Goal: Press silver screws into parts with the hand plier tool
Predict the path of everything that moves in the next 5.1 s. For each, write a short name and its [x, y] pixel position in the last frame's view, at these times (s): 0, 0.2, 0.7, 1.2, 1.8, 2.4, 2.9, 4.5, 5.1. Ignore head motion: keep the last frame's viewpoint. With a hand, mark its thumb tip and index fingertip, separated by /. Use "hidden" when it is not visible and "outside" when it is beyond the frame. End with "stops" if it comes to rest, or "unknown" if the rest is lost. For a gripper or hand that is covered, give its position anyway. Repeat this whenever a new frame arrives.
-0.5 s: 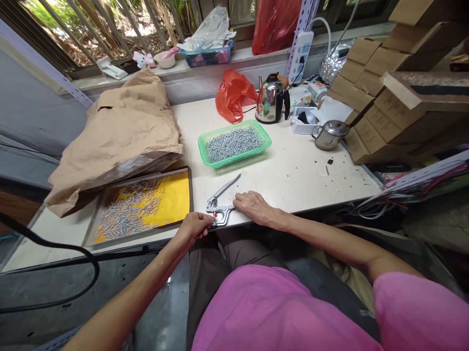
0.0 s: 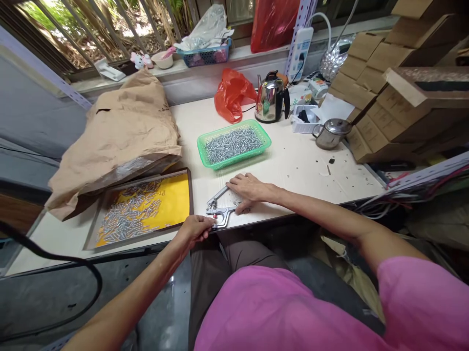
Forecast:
silver hand press pliers: [221, 210] [221, 210] [229, 204] [235, 202] [216, 210] [212, 210] [203, 224] [222, 210] [222, 209]
left hand: [222, 220]/[211, 228] [221, 219]/[210, 228] [230, 213]/[230, 198] [235, 208]/[234, 203] [241, 222]/[242, 210] [239, 253]/[242, 239] [155, 212]/[157, 213] [220, 220]/[212, 225] [221, 221]/[213, 226]
right hand: [235, 212]/[229, 188] [235, 213]/[230, 191] [235, 210]/[226, 192] [239, 207]/[240, 202] [239, 200]/[241, 196] [209, 229]/[211, 230] [196, 189]/[192, 190] [236, 207]/[235, 208] [235, 207]/[234, 209]

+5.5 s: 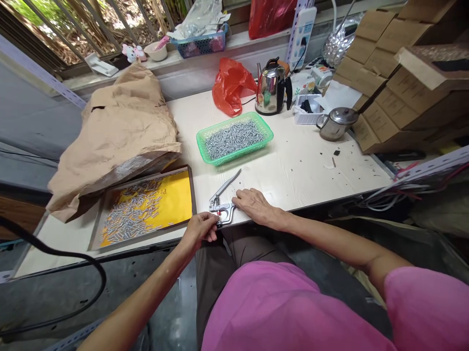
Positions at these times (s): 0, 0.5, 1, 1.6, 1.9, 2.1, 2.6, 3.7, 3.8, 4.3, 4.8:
silver hand press pliers: [224, 207] [224, 206] [224, 205] [236, 199] [237, 197] [237, 200] [226, 199] [224, 214] [224, 214] [223, 211] [226, 208]
left hand: [223, 215]/[217, 223] [224, 216]/[217, 223] [224, 214]/[217, 224] [237, 206]/[238, 187] [239, 205]/[237, 193] [239, 204]/[238, 197] [241, 211]/[243, 198] [195, 212]/[201, 207] [166, 204]/[173, 203] [154, 203]/[159, 206] [215, 216]/[214, 222]
right hand: [238, 204]/[237, 206] [241, 207]/[228, 180] [240, 207]/[238, 190] [243, 208]/[240, 189] [246, 203]/[245, 193] [245, 201]/[245, 197] [243, 198]/[243, 191] [201, 157]/[201, 160] [212, 143]/[210, 141] [236, 210]/[233, 211] [241, 211]/[243, 212]

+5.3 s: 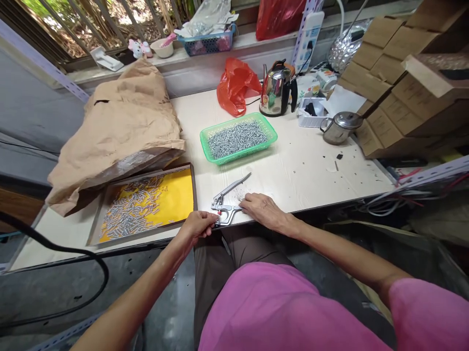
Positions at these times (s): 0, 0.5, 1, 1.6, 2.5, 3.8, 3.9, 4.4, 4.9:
silver hand press pliers: [227, 207] [228, 207] [227, 207] [226, 205] [241, 199] [224, 205] [225, 208] [228, 216] [226, 209]
left hand: [222, 216]/[215, 225] [227, 215]/[216, 223] [226, 217]/[216, 224] [226, 216]/[215, 224] [239, 210]/[242, 192] [262, 225]/[258, 207] [262, 230]/[258, 212] [180, 210]/[185, 208] [153, 199]/[159, 202]
right hand: [244, 209]/[245, 210] [244, 209]/[245, 210] [244, 209]/[244, 210] [243, 210]/[237, 185] [248, 210]/[245, 191] [230, 193]/[230, 192] [223, 211]/[224, 211] [209, 154]/[207, 154] [242, 208]/[238, 206]

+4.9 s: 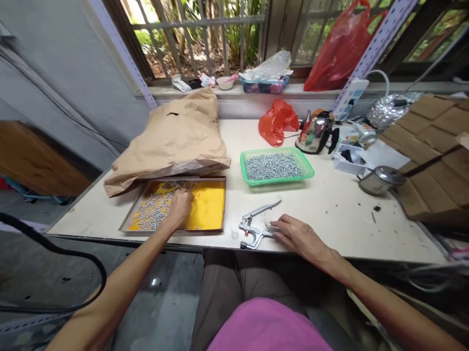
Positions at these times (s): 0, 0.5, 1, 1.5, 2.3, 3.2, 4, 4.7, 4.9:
silver hand press pliers: [257, 229] [258, 226] [258, 226] [257, 225] [270, 223] [263, 215] [256, 221] [256, 231] [256, 231]
left hand: [190, 199]/[193, 203] [253, 231]/[247, 234] [260, 237]/[246, 242] [259, 237]/[247, 241] [270, 231]/[277, 218] [271, 228]/[272, 219] [286, 265]/[282, 242] [190, 192]/[191, 192] [192, 189]/[192, 190]
right hand: [276, 232]/[270, 229] [282, 237]/[280, 238] [283, 237]/[280, 237] [275, 238]/[272, 206] [275, 234]/[276, 219] [275, 229]/[277, 217] [244, 236]/[244, 238] [277, 180]/[273, 176] [275, 209]/[267, 206]

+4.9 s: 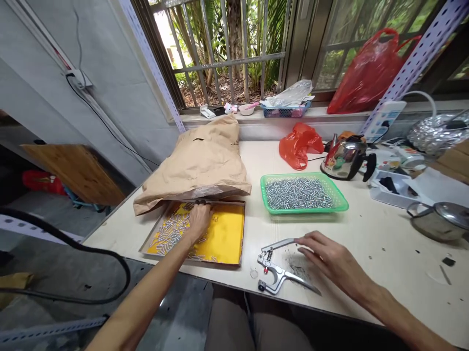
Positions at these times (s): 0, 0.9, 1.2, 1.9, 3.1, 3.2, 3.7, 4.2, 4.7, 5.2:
silver hand press pliers: [279, 270] [279, 267] [282, 265] [282, 261] [282, 261] [282, 260] [283, 259] [296, 255] [297, 256] [279, 260]
left hand: [212, 211]/[212, 212] [220, 230]/[222, 232] [220, 230]/[221, 233] [280, 273]/[270, 281] [281, 278]/[274, 280] [282, 278]/[274, 280] [278, 275]/[273, 283] [297, 268]/[299, 244] [301, 262]/[295, 260] [317, 302]/[319, 280]
right hand: [305, 247]/[295, 242] [300, 286]/[289, 272] [301, 278]/[293, 272] [309, 272]/[303, 272] [305, 280]/[295, 235] [304, 279]/[293, 232] [304, 275]/[303, 249] [305, 277]/[300, 246] [302, 262]/[306, 260] [305, 252]/[305, 249]

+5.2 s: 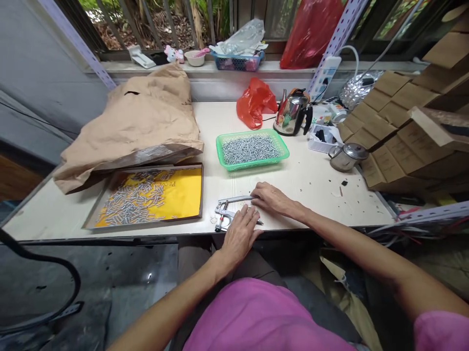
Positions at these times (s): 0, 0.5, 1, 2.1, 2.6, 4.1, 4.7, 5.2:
silver hand press pliers: [232, 210] [229, 209] [231, 220] stops
loose pile of long silver screws: hidden hidden hidden [134, 213] [139, 212] [124, 209] stops
left hand: [258, 230]/[261, 215] [264, 246]/[262, 225] [194, 209]/[192, 192] [144, 203]/[145, 193] [146, 214]/[147, 201] [167, 206]/[165, 214] [153, 206]/[155, 202] [155, 204]/[163, 202]
right hand: [252, 198]/[253, 197] [220, 226]/[222, 228] [233, 158]/[231, 155] [144, 211]/[144, 193] [166, 206]/[168, 188] [166, 202]/[163, 202] [169, 202]/[172, 205] [170, 203]/[171, 205]

